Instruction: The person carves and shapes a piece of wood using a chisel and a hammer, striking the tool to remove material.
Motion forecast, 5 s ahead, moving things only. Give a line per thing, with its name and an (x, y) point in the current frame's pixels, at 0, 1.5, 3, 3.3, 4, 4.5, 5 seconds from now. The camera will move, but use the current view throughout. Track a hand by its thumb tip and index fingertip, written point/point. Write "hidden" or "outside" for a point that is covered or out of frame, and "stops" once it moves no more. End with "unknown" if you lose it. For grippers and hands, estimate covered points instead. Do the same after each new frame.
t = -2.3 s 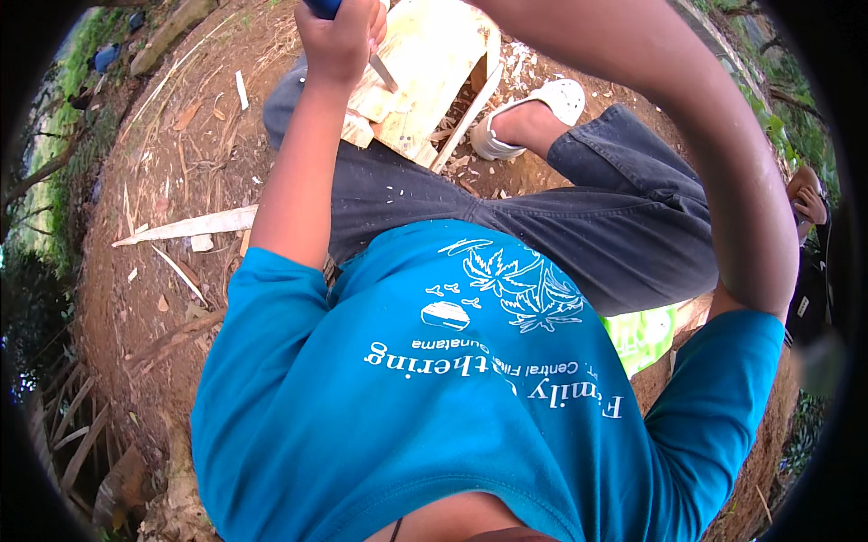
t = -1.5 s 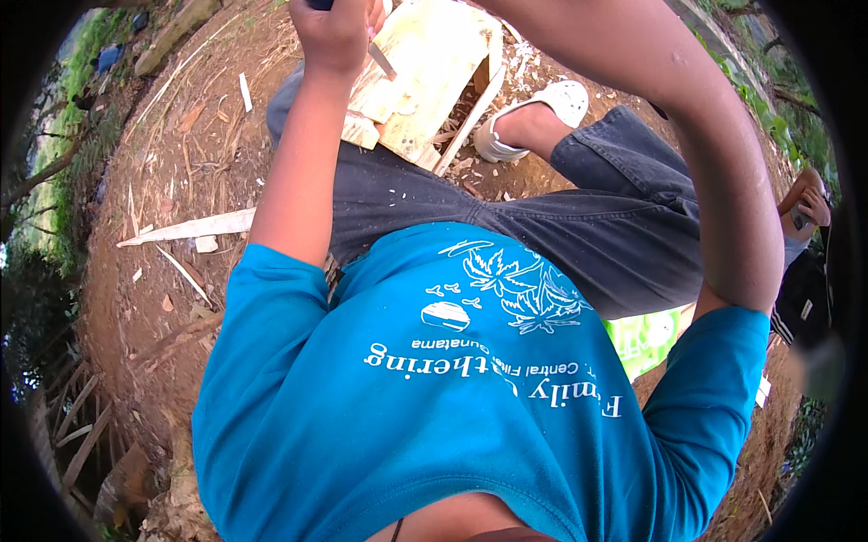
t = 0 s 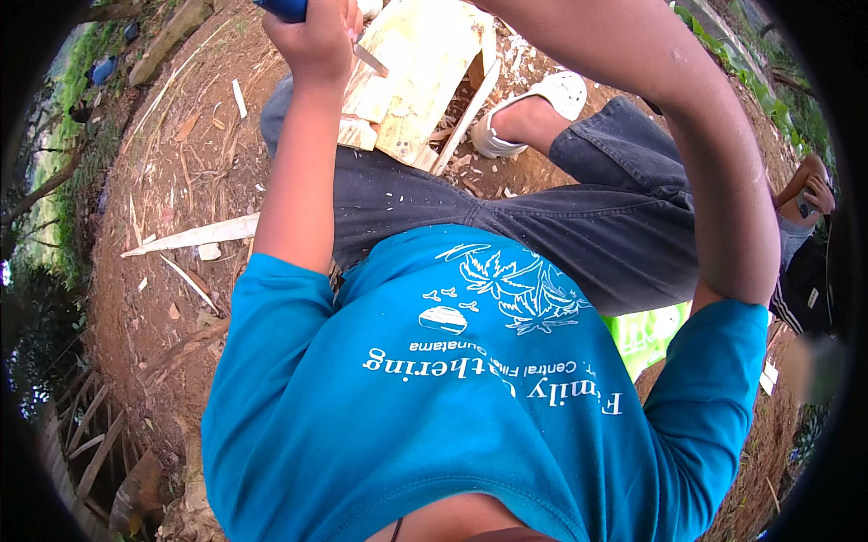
blue-handled chisel: (294, 11) (597, 60) (596, 18) (584, 22) (561, 25) (350, 64) (275, 75)
ball-peen hammer with wooden handle: hidden (644, 116) (622, 51) (612, 55) (590, 55) (405, 74) (493, 28)
small pale wood block: (369, 98) (368, 99) (408, 112) (382, 120) (373, 103) (339, 113) (339, 113)
left hand: outside/(313, 7) (382, 118)/(346, 82) (383, 146)/(374, 95) (368, 158)/(351, 102) (350, 137)/(308, 100) (373, 81)/(352, 62) (288, 57)/(296, 55)
right hand: outside outside (577, 44)/(587, 1) (565, 49)/(577, 7) (541, 58)/(555, 10) (360, 113)/(371, 52) (436, 41)/outside

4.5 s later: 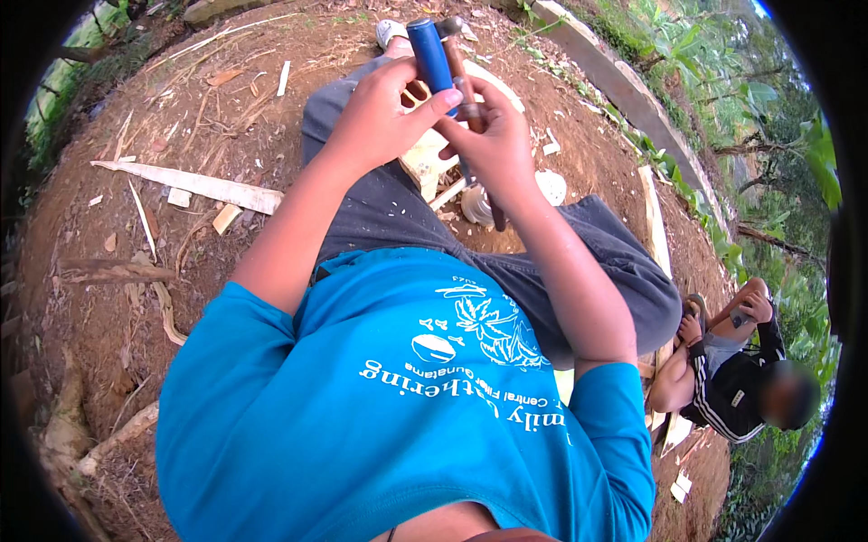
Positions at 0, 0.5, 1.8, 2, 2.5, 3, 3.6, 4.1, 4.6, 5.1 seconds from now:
blue-handled chisel: (441, 81) (384, 57) (393, 76) (396, 75) (389, 85) (389, 69) (391, 78) (390, 76) (379, 72) (391, 76)
ball-peen hammer with wooden handle: (471, 108) (548, 101) outside (441, 7) (444, 3) (473, 8) (455, 32) (454, 16) (480, 29) (488, 29)
left hand: (454, 99)/(439, 82) (406, 50)/(404, 54) (417, 73)/(407, 73) (422, 72)/(410, 71) (412, 80)/(399, 82) (418, 64)/(401, 70) (417, 75)/(401, 80) (415, 72)/(398, 79) (407, 70)/(392, 71) (418, 75)/(405, 76)
right hand: (430, 116)/(452, 84) (517, 91)/(532, 76) (451, 20)/outside (452, 32)/(449, 12) (445, 17)/outside (476, 23)/outside (469, 55)/(461, 43) (468, 32)/(455, 16) (491, 50)/(475, 17) (491, 53)/(467, 26)

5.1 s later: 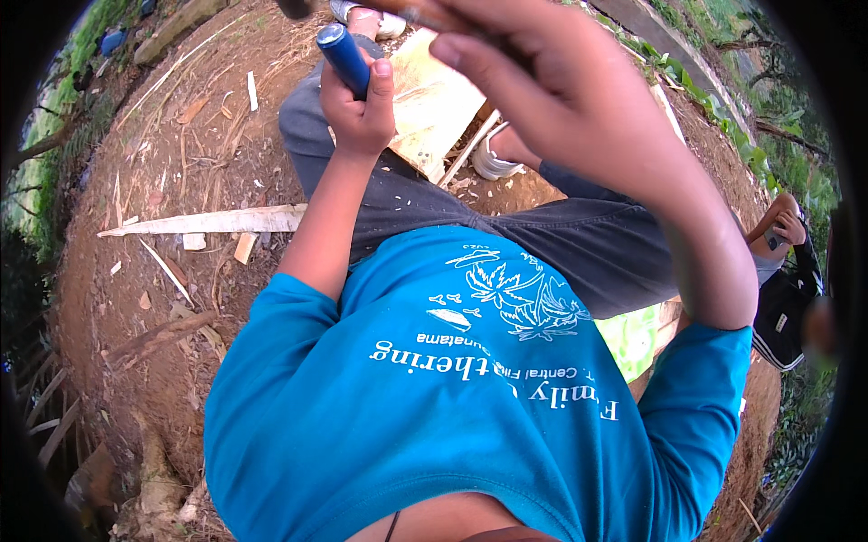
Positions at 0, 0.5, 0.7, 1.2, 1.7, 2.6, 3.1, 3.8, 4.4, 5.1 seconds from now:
blue-handled chisel: (354, 75) (353, 71) (357, 78) (364, 67) (369, 74) (358, 63) (360, 42) (373, 46) (367, 49) (376, 45)
ball-peen hammer with wooden handle: (441, 18) (406, 28) (438, 27) (471, 21) (474, 45) (488, 37) (531, 45) (508, 27) outside (510, 10)
left hand: (383, 66)/(370, 69) (379, 63)/(371, 66) (384, 72)/(369, 76) (396, 56)/(371, 55) (394, 68)/(385, 71) (388, 53)/(371, 51) (389, 37)/(380, 35) (403, 35)/(401, 36) (396, 37)/(386, 40) (410, 36)/(400, 48)
right hand: (455, 54)/(412, 20) (445, 59)/(415, 25) (468, 66)/(431, 23) (493, 63)/(449, 16) (495, 79)/(471, 34) (531, 80)/(473, 9) (555, 84)/(508, 9) (546, 57)/(506, 41) (489, 34)/(482, 38) (527, 29)/(500, 31)

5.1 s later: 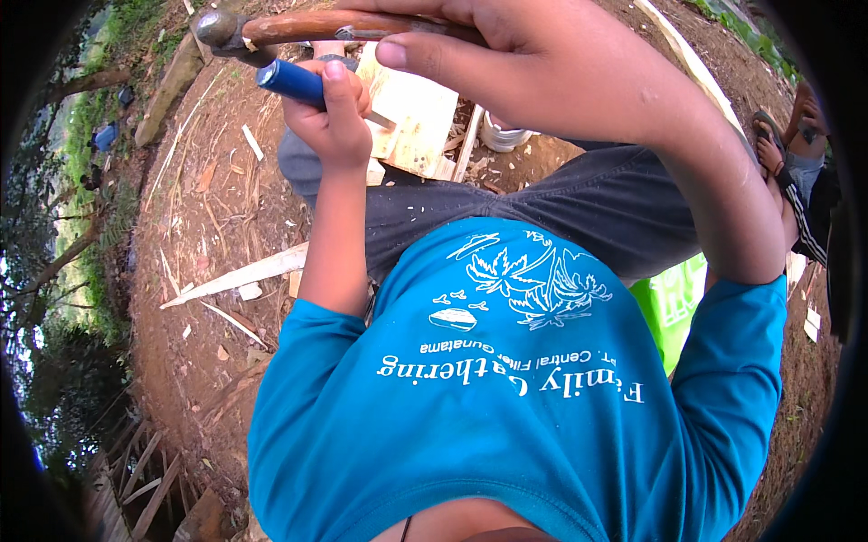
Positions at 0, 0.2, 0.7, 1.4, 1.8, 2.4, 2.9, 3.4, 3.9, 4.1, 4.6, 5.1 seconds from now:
blue-handled chisel: (309, 89) (316, 77) (319, 84) (315, 82) (303, 86) (295, 87) (319, 84) (303, 87) (319, 72) (329, 74) (332, 70) (309, 64)
ball-peen hammer with wooden handle: (355, 26) (369, 20) (344, 47) (344, 23) (348, 35) (369, 43) (334, 17) (395, 53) (376, 5) (377, 18) (368, 34) outside
left hand: (334, 67)/(335, 78) (339, 56)/(335, 65) (344, 61)/(336, 66) (338, 60)/(332, 68) (324, 62)/(321, 72) (313, 63)/(317, 79) (343, 63)/(337, 68) (323, 67)/(322, 72) (343, 52)/(341, 58) (354, 53)/(350, 60) (357, 53)/(350, 55) (337, 42)/(334, 53)
right hand: (376, 40)/(368, 49) (434, 37)/(409, 53) (384, 58)/(388, 62) (367, 52)/(373, 47) (383, 57)/(391, 65) (424, 68)/(407, 66) (412, 62)/(402, 58) (460, 43)/(404, 55) (435, 44)/(409, 32) (448, 53)/(437, 52) (412, 43)/(402, 45) (468, 14)/(429, 19)

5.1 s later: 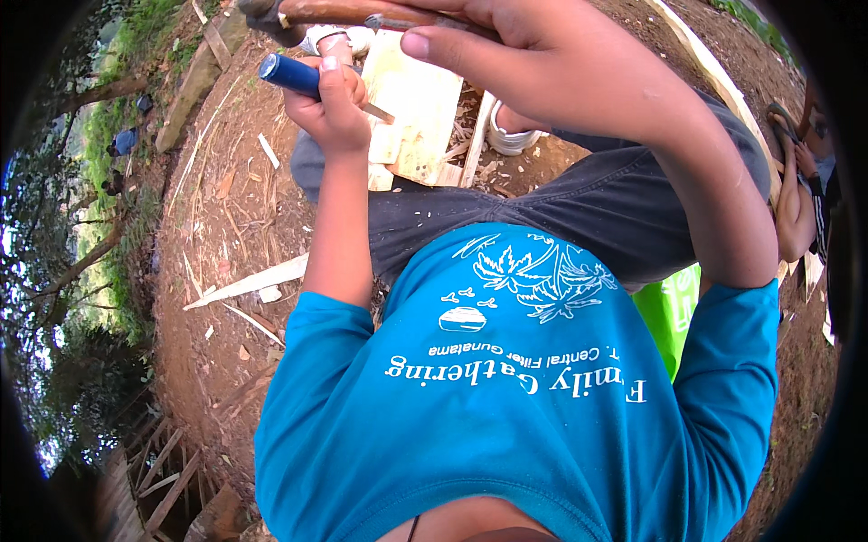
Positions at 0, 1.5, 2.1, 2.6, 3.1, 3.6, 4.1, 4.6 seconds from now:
blue-handled chisel: (306, 81) (329, 72) (313, 78) (334, 64) (338, 64) (321, 63) (291, 68) (320, 56)
ball-peen hammer with wooden handle: (380, 15) (361, 23) (372, 30) outside outside (344, 4) outside outside
left hand: (331, 59)/(330, 69) (351, 58)/(344, 66) (337, 50)/(335, 65) (354, 41)/(347, 40) (357, 41)/(351, 38) (346, 44)/(338, 46) (317, 41)/(311, 59) (344, 35)/(333, 46)
right hand: (418, 35)/(391, 41) (371, 37)/(370, 40) (405, 51)/(389, 53) (380, 39)/(385, 44) (390, 26)/(380, 32) (401, 37)/(382, 39) (450, 24)/(408, 27) (447, 17)/(421, 24)

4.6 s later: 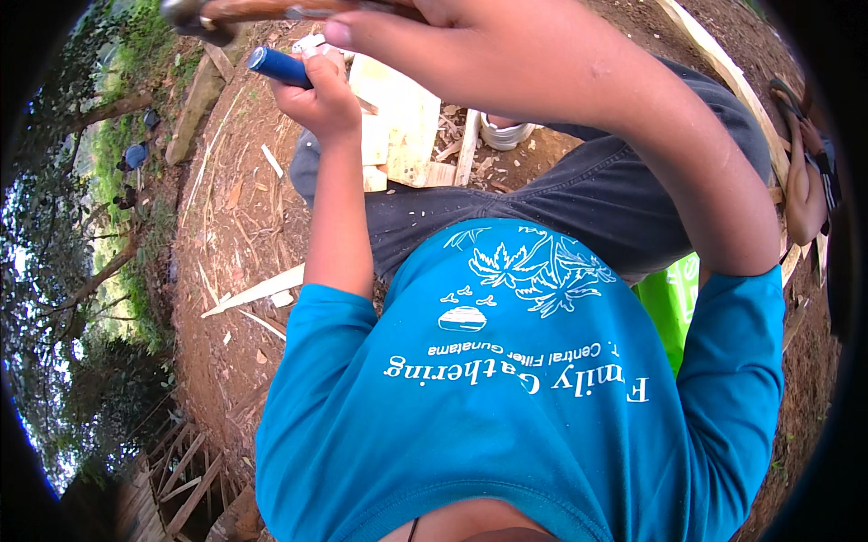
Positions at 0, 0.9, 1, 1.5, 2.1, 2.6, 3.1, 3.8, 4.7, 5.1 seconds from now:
blue-handled chisel: (296, 75) (301, 75) (297, 83) (298, 86) (307, 85) (305, 81) (303, 73) (313, 78) (310, 60) (260, 81)
ball-peen hammer with wooden handle: (301, 7) (275, 33) (278, 38) (259, 57) (275, 35) (316, 19) (335, 24) (288, 26) (326, 13) (473, 3)
left hand: (316, 52)/(307, 64) (312, 46)/(307, 53) (309, 55)/(306, 59) (310, 51)/(305, 54) (318, 60)/(316, 67) (319, 55)/(318, 73) (315, 49)/(304, 48) (326, 54)/(319, 51) (326, 38)/(313, 36) (283, 51)/(277, 61)
right hand: (360, 38)/(350, 45) (316, 49)/(346, 66) (295, 53)/(336, 68) (320, 50)/(338, 71) (307, 53)/(330, 59) (347, 44)/(344, 50) (354, 40)/(349, 46) (333, 47)/(341, 46) (364, 35)/(357, 45) (453, 9)/(423, 3)

